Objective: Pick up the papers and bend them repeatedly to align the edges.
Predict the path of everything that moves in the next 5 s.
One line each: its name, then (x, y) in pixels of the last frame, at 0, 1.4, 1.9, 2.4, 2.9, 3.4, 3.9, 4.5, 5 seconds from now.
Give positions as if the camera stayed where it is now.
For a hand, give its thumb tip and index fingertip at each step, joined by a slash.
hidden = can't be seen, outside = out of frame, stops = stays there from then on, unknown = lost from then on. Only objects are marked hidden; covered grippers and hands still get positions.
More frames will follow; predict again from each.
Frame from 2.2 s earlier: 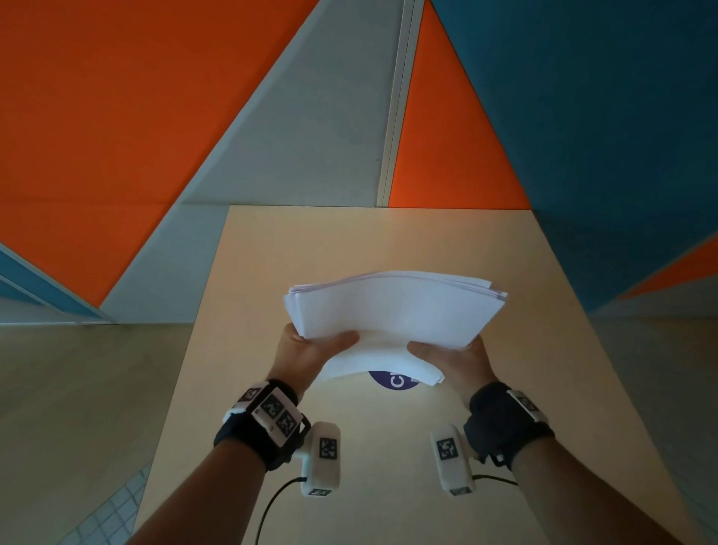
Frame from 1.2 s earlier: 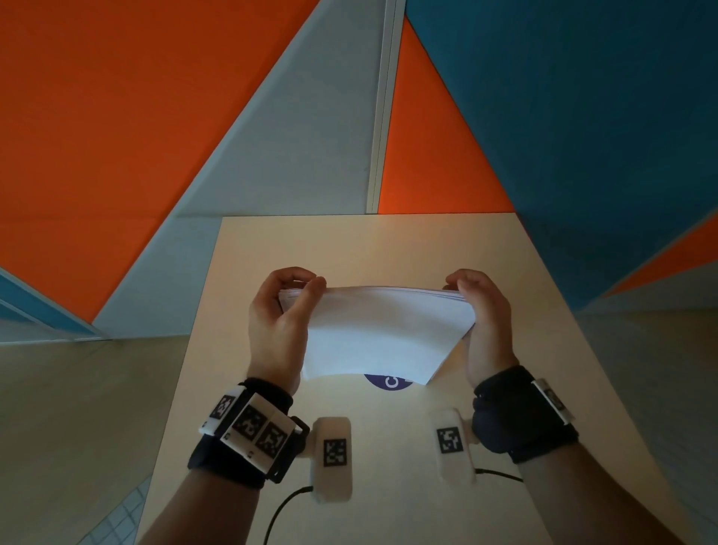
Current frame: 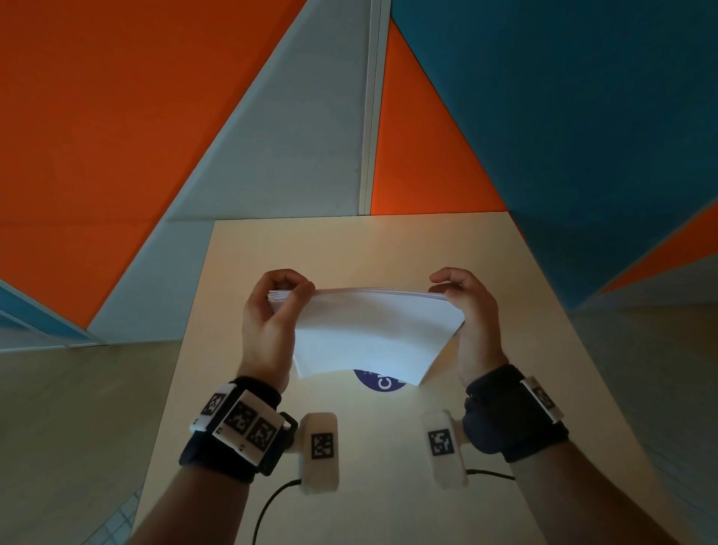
stack of white papers: (368, 333) (372, 314) (370, 324) (368, 325) (369, 329) (373, 335) (373, 330) (373, 306) (359, 334)
left hand: (309, 288)/(307, 288) (311, 267)/(321, 297) (308, 271)/(320, 293) (306, 278)/(318, 296) (323, 326)/(319, 301) (335, 338)/(331, 319) (334, 340)/(329, 333) (325, 303)/(332, 276) (322, 308)/(328, 302)
right hand: (443, 291)/(431, 283) (424, 268)/(426, 306) (433, 275)/(429, 302) (438, 284)/(432, 296) (409, 316)/(423, 294) (404, 335)/(413, 316) (398, 343)/(407, 324) (411, 309)/(422, 305) (445, 326)/(451, 312)

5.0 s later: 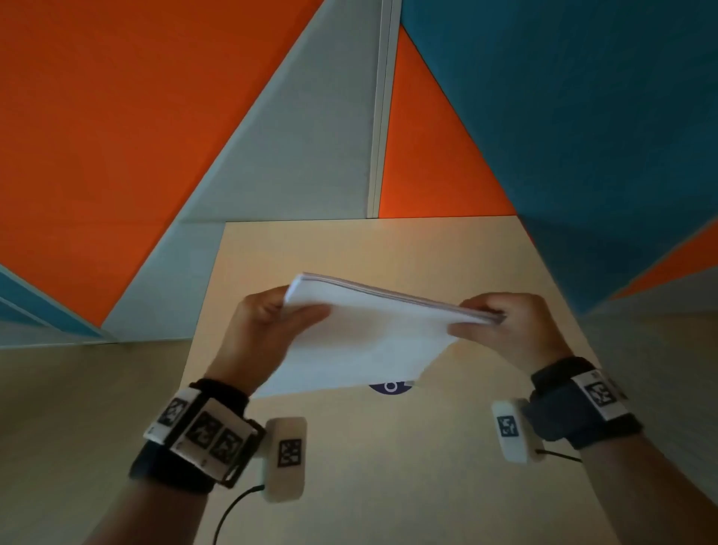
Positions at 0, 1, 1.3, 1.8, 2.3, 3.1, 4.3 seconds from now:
stack of white papers: (365, 336) (383, 329) (383, 339) (382, 338) (381, 340) (383, 339) (379, 320)
left hand: (329, 310)/(335, 304) (323, 329)/(316, 315) (325, 320)/(305, 306) (300, 300)/(310, 305) (299, 303)/(309, 307) (299, 289)/(307, 300) (290, 283)/(306, 288)
right hand: (451, 330)/(457, 315) (427, 347)/(435, 334) (434, 342)/(444, 325) (470, 320)/(453, 318) (461, 324)/(455, 321) (461, 314)/(456, 318) (457, 292)/(452, 299)

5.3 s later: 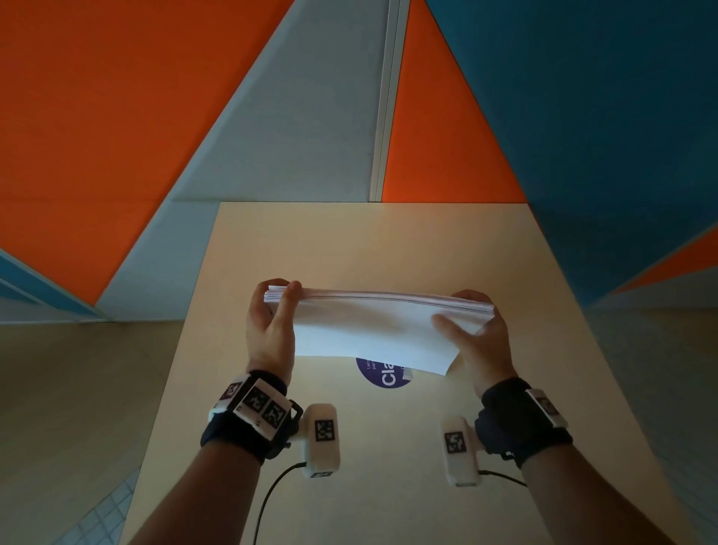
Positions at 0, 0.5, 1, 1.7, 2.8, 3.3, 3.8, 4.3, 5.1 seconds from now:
stack of white papers: (377, 328) (385, 330) (385, 327) (418, 291) (401, 320) stops
left hand: (295, 284)/(296, 287) (336, 279)/(336, 264) (421, 293)/(400, 302) (364, 267)/(365, 277) (363, 322)/(357, 299) (366, 323)/(354, 294) (370, 295)/(344, 279) (333, 267)/(346, 281) (330, 262)/(344, 286)
right hand: (437, 319)/(451, 301) (429, 337)/(440, 323) (429, 338)/(441, 327) (464, 337)/(483, 341) (431, 333)/(442, 305) (428, 338)/(439, 317) (443, 308)/(456, 286) (496, 288)/(471, 286) (496, 279)/(473, 286)

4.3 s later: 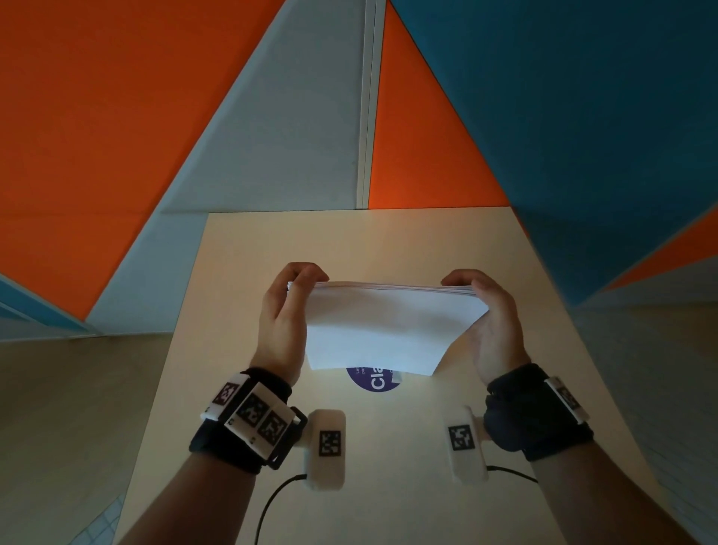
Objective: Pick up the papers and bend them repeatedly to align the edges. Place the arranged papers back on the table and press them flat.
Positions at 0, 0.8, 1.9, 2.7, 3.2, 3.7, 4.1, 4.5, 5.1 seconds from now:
stack of white papers: (383, 325) (381, 327) (380, 326) (385, 317) (384, 319) (388, 325) (384, 318) (380, 348) (380, 361)
left hand: (312, 274)/(326, 286) (309, 269)/(324, 292) (340, 333)/(342, 312) (340, 340)/(335, 338) (335, 354)/(331, 349) (346, 338)/(337, 322) (324, 358)/(330, 348) (332, 379)/(330, 383) (337, 398)/(331, 404)
right hand: (470, 289)/(447, 288) (469, 280)/(449, 288) (449, 305)/(444, 294) (413, 342)/(417, 332) (413, 348)/(417, 339) (414, 353)/(418, 341) (423, 357)/(423, 348) (423, 373)/(434, 380) (425, 386)/(432, 389)

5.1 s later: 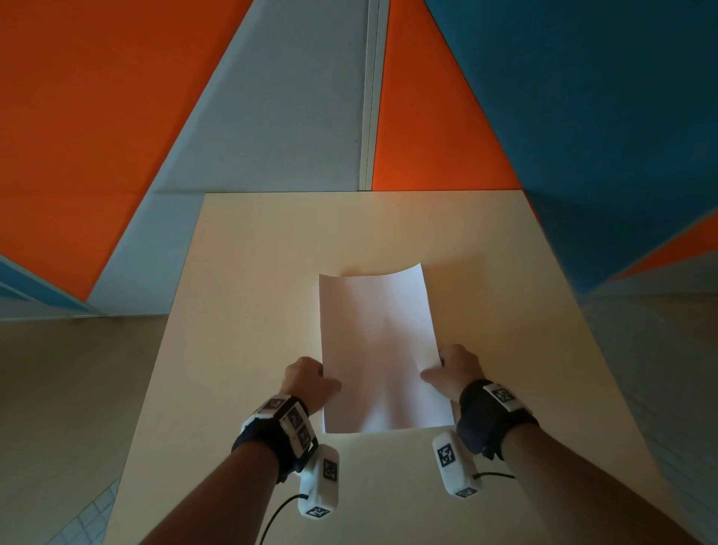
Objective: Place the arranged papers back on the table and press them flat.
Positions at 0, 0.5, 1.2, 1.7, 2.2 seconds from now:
left hand: (335, 387)/(329, 394) (338, 382)/(327, 385) (326, 377)/(321, 386) (320, 387)/(322, 394) (321, 392)/(321, 396)
right hand: (427, 377)/(434, 380) (430, 373)/(442, 357) (447, 370)/(451, 365) (450, 373)/(450, 376) (453, 381)/(452, 384)

